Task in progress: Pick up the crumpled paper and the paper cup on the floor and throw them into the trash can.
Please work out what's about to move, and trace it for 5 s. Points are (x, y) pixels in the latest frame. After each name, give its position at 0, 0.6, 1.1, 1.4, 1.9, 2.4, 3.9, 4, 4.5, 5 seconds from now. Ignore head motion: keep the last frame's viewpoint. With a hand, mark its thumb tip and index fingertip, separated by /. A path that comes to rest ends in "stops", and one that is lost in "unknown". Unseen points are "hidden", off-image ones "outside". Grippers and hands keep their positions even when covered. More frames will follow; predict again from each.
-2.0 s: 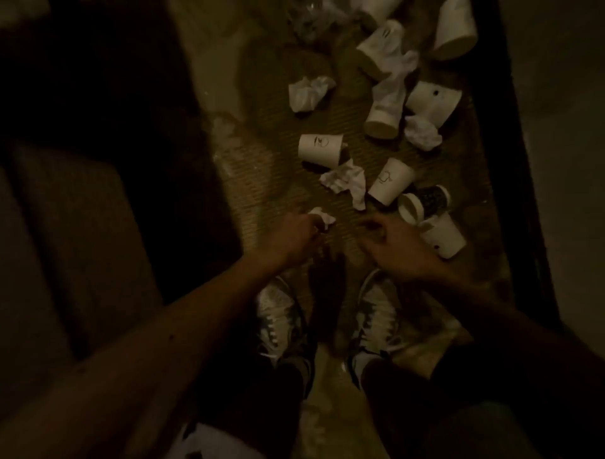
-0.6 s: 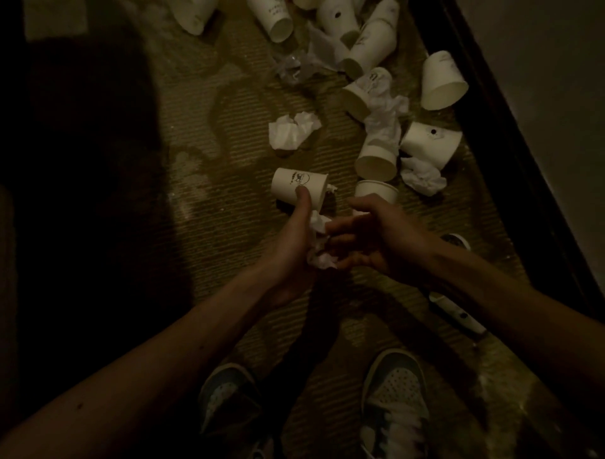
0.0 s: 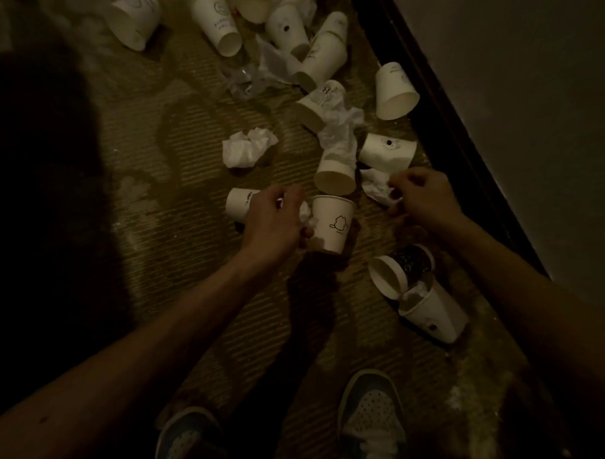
crumpled white paper: (303, 214) (315, 205) (280, 179) (258, 160) (264, 167) (261, 187) outside outside hidden outside
crumpled white paper: (378, 185) (360, 185) (313, 179) (291, 164) (281, 155) hidden hidden hidden hidden hidden
crumpled white tissue: (340, 131) (340, 131) (340, 131) (346, 121) (308, 137) hidden outside outside hidden hidden
white paper cup with cartoon outline: (331, 223) (331, 223) (331, 223) (331, 223) (331, 223) (331, 223) outside hidden hidden outside
left hand: (298, 184)/(305, 196) (312, 161)/(333, 186) (302, 148)/(314, 177) (274, 128)/(281, 165) (242, 113)/(279, 151) (285, 166)/(294, 170) outside outside unknown
right hand: (392, 174)/(386, 186) (368, 198)/(371, 186) (332, 174)/(324, 167) (330, 137)/(342, 111) (316, 135)/(320, 127) (278, 174)/(264, 181) outside unknown

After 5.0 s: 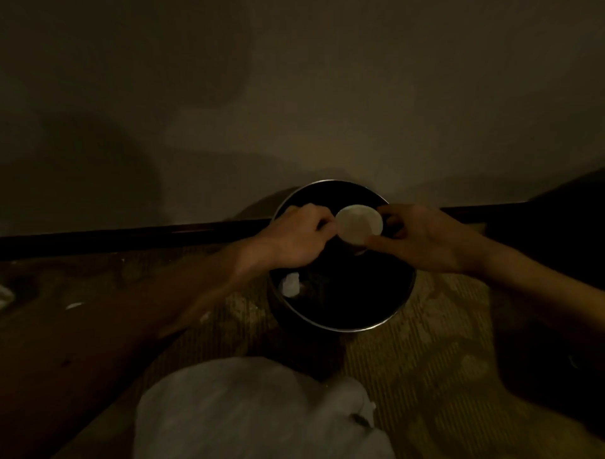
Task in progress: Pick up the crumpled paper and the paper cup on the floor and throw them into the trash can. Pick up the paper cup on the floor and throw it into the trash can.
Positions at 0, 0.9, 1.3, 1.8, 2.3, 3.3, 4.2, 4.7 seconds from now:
black patterned paper cup: (84, 329) (84, 329) (85, 324) (90, 345) (54, 352) (40, 406) (191, 301) (299, 226)
white paper cup with bear face: (133, 310) (133, 310) (125, 314) (148, 298) (101, 289) (25, 360) (190, 257) (322, 175)
white paper cup with black logo: outside outside outside outside outside outside outside (236, 189)
left hand: (338, 222)/(339, 231) (60, 349)/(59, 345) (79, 321)/(56, 315) (97, 346)/(75, 325) (24, 344)/(24, 341) outside outside/(20, 266) (251, 183)/(266, 191)
right hand: (359, 241)/(363, 224) (119, 323)/(112, 297) (139, 333)/(115, 297) (163, 313)/(142, 290) (85, 309)/(111, 299) (15, 391)/(30, 369) unknown

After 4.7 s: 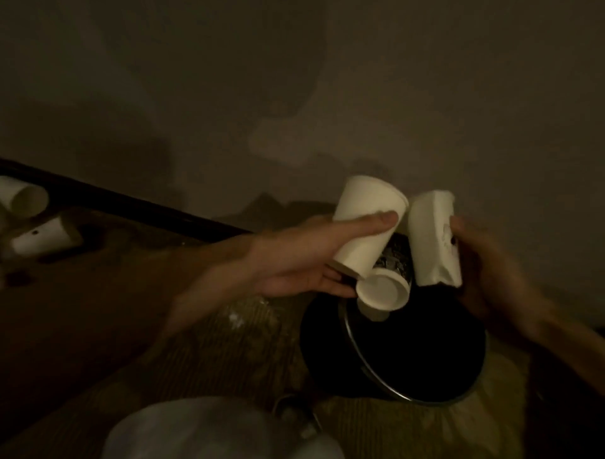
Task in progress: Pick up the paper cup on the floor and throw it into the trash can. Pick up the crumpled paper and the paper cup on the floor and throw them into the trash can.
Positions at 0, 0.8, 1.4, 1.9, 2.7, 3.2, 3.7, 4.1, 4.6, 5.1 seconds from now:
crumpled white paper: (137, 297) (137, 297) (137, 297) (163, 307) outside outside outside hidden hidden hidden
left hand: (394, 227)/(381, 235) (363, 274)/(333, 282) (130, 310)/(125, 303) (141, 295)/(146, 294) outside outside outside outside outside outside
right hand: (449, 218)/(415, 216) (415, 294)/(419, 301) (176, 303)/(170, 292) (171, 304)/(172, 295) outside outside outside outside outside outside

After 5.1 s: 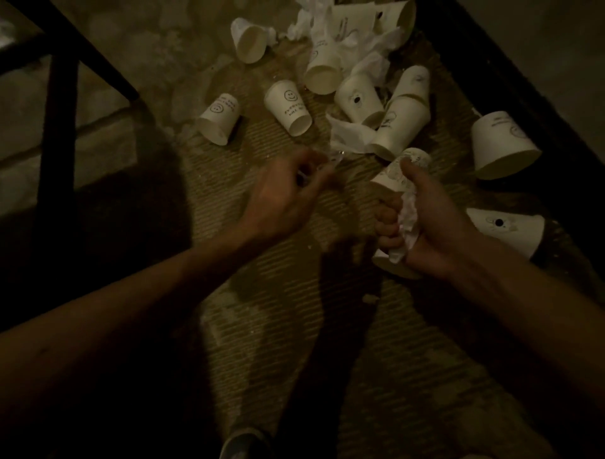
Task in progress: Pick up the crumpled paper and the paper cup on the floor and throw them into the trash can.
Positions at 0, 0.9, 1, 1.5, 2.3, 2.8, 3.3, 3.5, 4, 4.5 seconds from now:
crumpled white paper ball: (406, 223) (394, 220) (391, 226) (391, 245) hidden hidden hidden hidden hidden hidden
clear plastic wrapper: (320, 166) (354, 199) (369, 204) (395, 228) (427, 217) (437, 219) (419, 223) (419, 219) (445, 242) (443, 279)
flat white tissue: (350, 135) (350, 135) (350, 135) (350, 135) (350, 135) (346, 142) (351, 185) (390, 192) (434, 208) (427, 259)
white paper cup with smiley: (396, 264) (396, 264) (396, 264) (396, 264) (396, 264) (396, 264) (396, 264) (396, 264) (396, 264) (405, 244)
left hand: (335, 162)/(334, 158) (329, 196)/(336, 195) (335, 203)/(337, 205) (384, 253)/(389, 256) (357, 158)/(355, 119) (350, 162)/(352, 154) (388, 207)/(398, 230) (392, 175)/(403, 236) (403, 180)/(437, 248) (407, 240)/(388, 209)
right hand: (396, 159)/(388, 200) (406, 161)/(355, 187) (407, 157)/(350, 183) (363, 154)/(325, 194) (406, 152)/(408, 185) (419, 149)/(410, 180) (403, 146)/(361, 176) (402, 147)/(359, 181) (443, 160)/(428, 195) (425, 221)/(430, 246)

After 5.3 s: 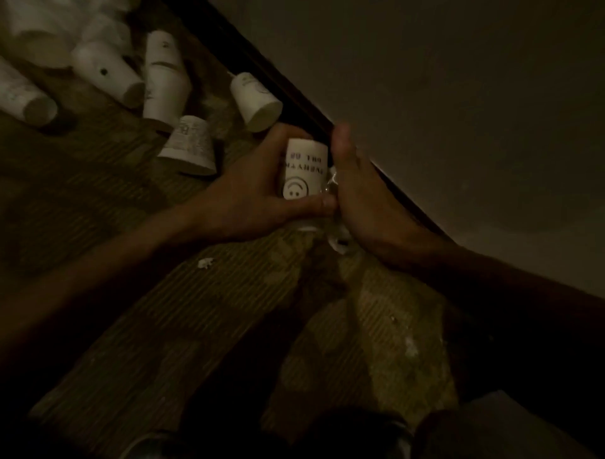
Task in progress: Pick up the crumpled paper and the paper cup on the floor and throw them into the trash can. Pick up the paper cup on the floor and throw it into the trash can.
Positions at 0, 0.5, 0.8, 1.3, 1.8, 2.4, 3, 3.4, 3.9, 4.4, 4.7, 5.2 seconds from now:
clear plastic wrapper: (337, 218) outside outside hidden hidden hidden hidden hidden hidden hidden hidden hidden
white paper cup with smiley: (305, 180) outside outside outside hidden hidden hidden hidden hidden hidden hidden hidden
white paper cup with bear face: (276, 165) (276, 165) (276, 165) (276, 165) (276, 165) (276, 165) (276, 165) (246, 167) (263, 163) (268, 166) (264, 155) (294, 146)
white paper cup with dense doodles: (189, 146) (189, 146) (189, 146) (189, 146) (189, 146) (189, 146) (189, 146) (189, 146) (189, 146) (200, 155) (225, 157) (267, 166)
right hand: (337, 123)/(314, 150) outside outside outside outside (352, 278)/(353, 249) (291, 191)/(289, 158) (260, 161)/(254, 136) (237, 155)/(265, 154) (247, 157)/(267, 160) (247, 143)/(246, 146) (282, 133)/(278, 147)

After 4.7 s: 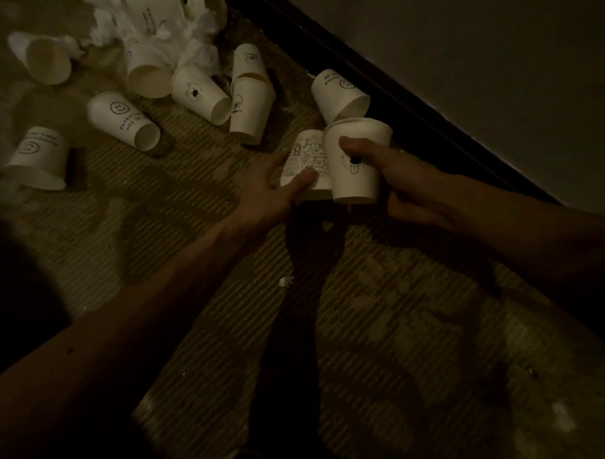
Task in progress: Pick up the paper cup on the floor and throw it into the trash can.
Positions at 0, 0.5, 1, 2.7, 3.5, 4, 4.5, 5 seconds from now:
white paper cup with bear face: (356, 160) (394, 146) (427, 146) hidden hidden hidden hidden hidden
white paper cup with dense doodles: (308, 166) (357, 172) (387, 173) hidden hidden hidden hidden hidden
left hand: (310, 167)/(291, 148) (326, 143)/(327, 148) (324, 120)/(318, 126) unknown
right hand: (336, 147)/(332, 150) (377, 131)/(370, 149) (410, 130)/(405, 144) unknown

